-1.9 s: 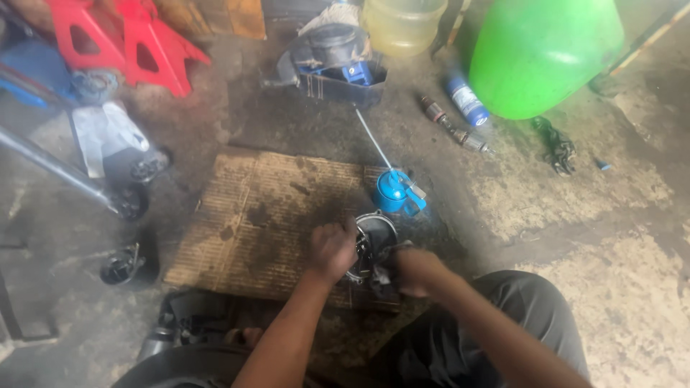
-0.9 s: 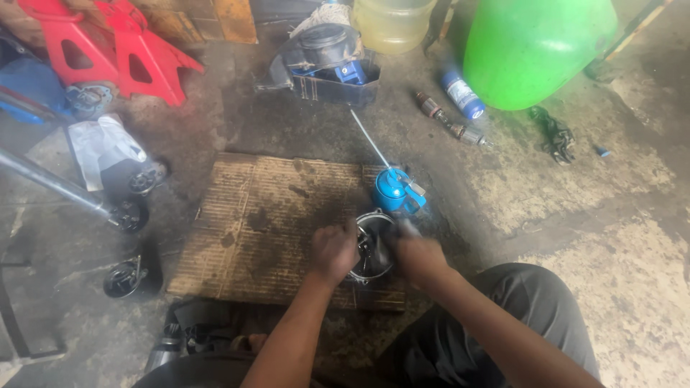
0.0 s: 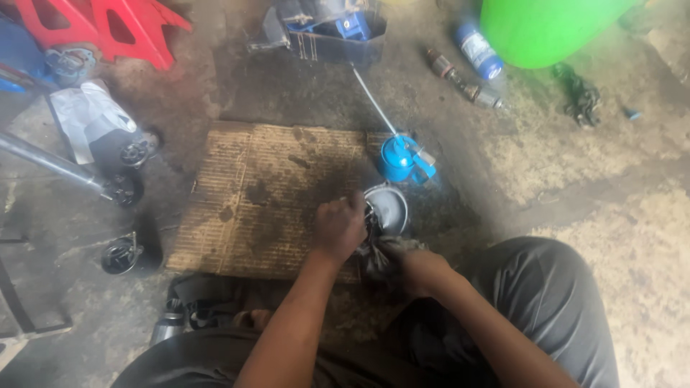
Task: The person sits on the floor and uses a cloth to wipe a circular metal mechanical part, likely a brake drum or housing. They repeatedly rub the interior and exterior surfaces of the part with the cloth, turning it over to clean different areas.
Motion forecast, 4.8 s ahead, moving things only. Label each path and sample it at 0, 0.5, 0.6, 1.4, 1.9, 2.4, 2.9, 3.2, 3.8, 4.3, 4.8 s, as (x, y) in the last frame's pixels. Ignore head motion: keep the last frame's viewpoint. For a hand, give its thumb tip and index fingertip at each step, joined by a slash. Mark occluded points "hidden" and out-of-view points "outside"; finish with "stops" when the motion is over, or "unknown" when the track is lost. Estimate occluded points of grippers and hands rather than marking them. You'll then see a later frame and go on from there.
grey cloth rag: (386, 257) (383, 257) (384, 260) (381, 239) (414, 254) (441, 197) (380, 233) (387, 237) (374, 251) (363, 240) (376, 245)
round metal housing: (381, 213) (380, 215) (381, 214) (386, 220) (392, 226) (444, 211) stops
left hand: (355, 213)/(356, 202) (353, 213)/(354, 209) (352, 215)/(354, 207) (357, 218)/(358, 206) (351, 211)/(352, 204) (444, 242)/(420, 207) (358, 184)/(363, 183) (393, 225)/(380, 186) (355, 215)/(370, 149) (342, 208)/(346, 161) (313, 180)/(304, 144)
right hand: (402, 279)/(382, 244) (385, 277)/(380, 242) (396, 269)/(392, 238) (385, 250)/(383, 211) (429, 262)/(415, 223) (486, 221)/(448, 176) (432, 212)/(437, 214) (396, 241)/(397, 204) (421, 249)/(403, 227) (384, 304)/(364, 241) (446, 272)/(409, 229)

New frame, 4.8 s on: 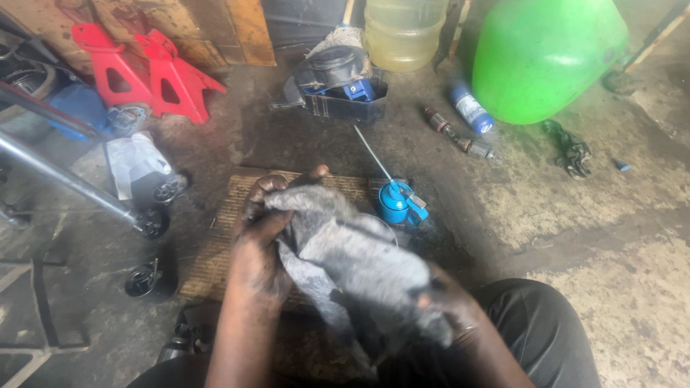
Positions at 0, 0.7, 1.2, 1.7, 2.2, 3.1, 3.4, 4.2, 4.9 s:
grey cloth rag: (350, 269) (455, 283) (386, 284) (408, 264) (408, 266) (408, 268) (410, 269) (410, 279) (411, 273)
round metal housing: (377, 228) (377, 228) (363, 218) (335, 180) (343, 186) (344, 202) (347, 208) (354, 216) (355, 218)
left hand: (292, 211)/(285, 183) (411, 313)/(413, 289) (343, 230)/(332, 232) (347, 237)/(339, 235) (346, 243)/(339, 235) (345, 245)/(336, 239) (346, 247)/(337, 241) stops
right hand: (420, 299)/(393, 260) (469, 234)/(461, 223) (372, 245)/(360, 230) (359, 244)/(352, 227) (357, 249)/(345, 228) (362, 248)/(348, 230) stops

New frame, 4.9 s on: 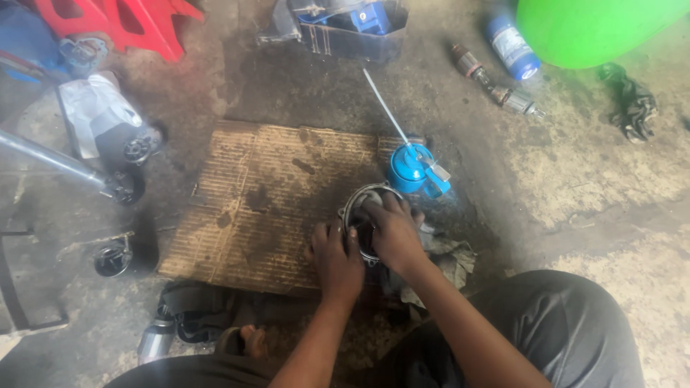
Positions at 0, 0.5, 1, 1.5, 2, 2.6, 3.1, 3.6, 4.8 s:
grey cloth rag: (437, 262) (433, 266) (454, 287) (473, 244) (462, 220) (457, 216) (398, 207) (435, 222) (400, 235)
round metal housing: (371, 220) (370, 225) (377, 224) (387, 181) (387, 181) (387, 181) (387, 181) (387, 181) hidden
left hand: (354, 232)/(343, 217) (353, 234)/(341, 221) (357, 223)/(330, 205) (433, 230)/(428, 234) (452, 224)/(442, 225) (381, 187)/(365, 186) (371, 160)/(398, 182) (496, 240)/(503, 232) (375, 163)/(405, 163)
right hand: (375, 230)/(360, 208) (382, 236)/(368, 211) (465, 244)/(442, 222) (525, 183)/(507, 174) (526, 175)/(508, 171) (543, 176)/(521, 167) (518, 203)/(456, 171) (537, 197)/(435, 171) (437, 244)/(444, 228)

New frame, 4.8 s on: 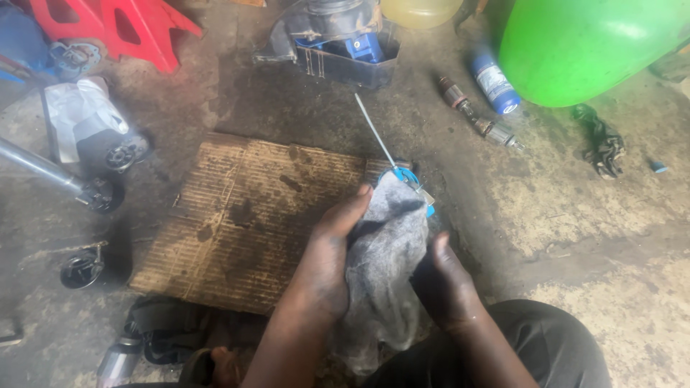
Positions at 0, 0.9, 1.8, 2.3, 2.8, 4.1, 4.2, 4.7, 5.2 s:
grey cloth rag: (383, 264) (396, 266) (410, 246) (370, 264) (369, 270) (371, 267) (378, 266) (376, 269) (368, 283)
round metal housing: hidden hidden (351, 236) (352, 243) (353, 247) (360, 251) (360, 251) (360, 254) (354, 257)
left hand: (363, 193)/(392, 195) (359, 207)/(356, 189) (322, 224)/(317, 220) (323, 244)/(319, 242) (320, 254)/(316, 251) (324, 259)/(320, 253) (324, 259)/(320, 254) (324, 261)/(319, 255) (320, 264)/(316, 258)
right hand: (417, 274)/(424, 258) (423, 263)/(418, 227) (367, 257)/(355, 244) (364, 286)/(347, 271) (360, 292)/(344, 274) (367, 293)/(356, 281) (363, 295)/(354, 285) (365, 295)/(353, 282) (367, 300)/(356, 287)

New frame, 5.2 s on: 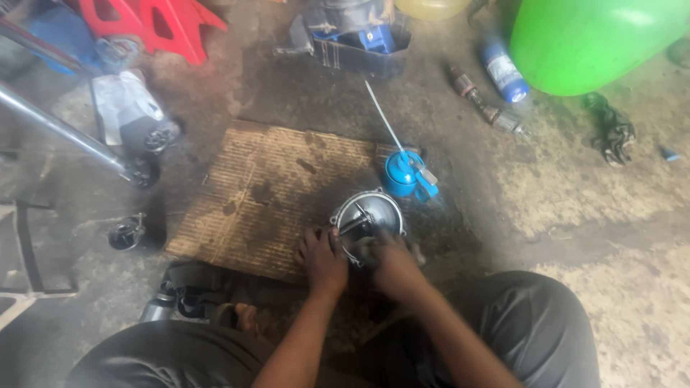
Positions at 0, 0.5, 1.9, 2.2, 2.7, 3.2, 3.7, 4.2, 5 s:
grey cloth rag: (379, 250) (384, 253) (427, 236) (431, 230) (417, 214) (396, 224) (365, 223) (395, 291) (436, 267)
round metal housing: (367, 225) (371, 226) (371, 222) (385, 224) (385, 224) (385, 224) (385, 224) hidden hidden
left hand: (338, 232)/(334, 229) (340, 234)/(336, 232) (342, 219)/(323, 201) (391, 211)/(388, 199) (370, 177)/(376, 189) (401, 186)/(397, 165) (329, 208)/(336, 152) (333, 219)/(339, 227) (393, 210)/(388, 218)
right hand: (379, 264)/(369, 253) (373, 267)/(366, 256) (428, 237)/(416, 225) (477, 199)/(444, 191) (457, 186)/(436, 188) (416, 220)/(411, 199) (449, 235)/(448, 206) (482, 245)/(427, 223) (507, 243)/(464, 207)

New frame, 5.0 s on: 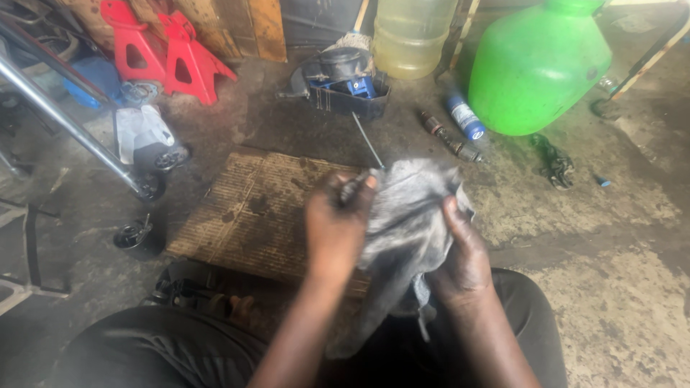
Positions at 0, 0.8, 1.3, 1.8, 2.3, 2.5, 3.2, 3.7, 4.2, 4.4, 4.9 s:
grey cloth rag: (404, 232) (418, 235) (399, 241) (398, 242) (419, 223) (398, 232) (403, 228) (390, 240) (389, 246) (392, 247) (396, 243)
left hand: (372, 189)/(368, 196) (337, 215)/(328, 214) (334, 228)/(325, 218) (333, 233)/(326, 226) (332, 232)/(326, 222) (332, 232)/(325, 222) (332, 234)/(326, 229) (332, 234)/(327, 230) (329, 236)/(324, 233) (331, 234)/(326, 231) (330, 239)/(327, 237)
right hand: (451, 205)/(423, 189) (376, 238)/(367, 237) (369, 252)/(370, 255) (372, 280)/(371, 272) (411, 229)/(410, 226) (369, 251)/(367, 240) (380, 242)/(375, 242) (365, 270)/(364, 268) (363, 274)/(354, 263) (355, 282)/(348, 275) (357, 263)/(352, 257)

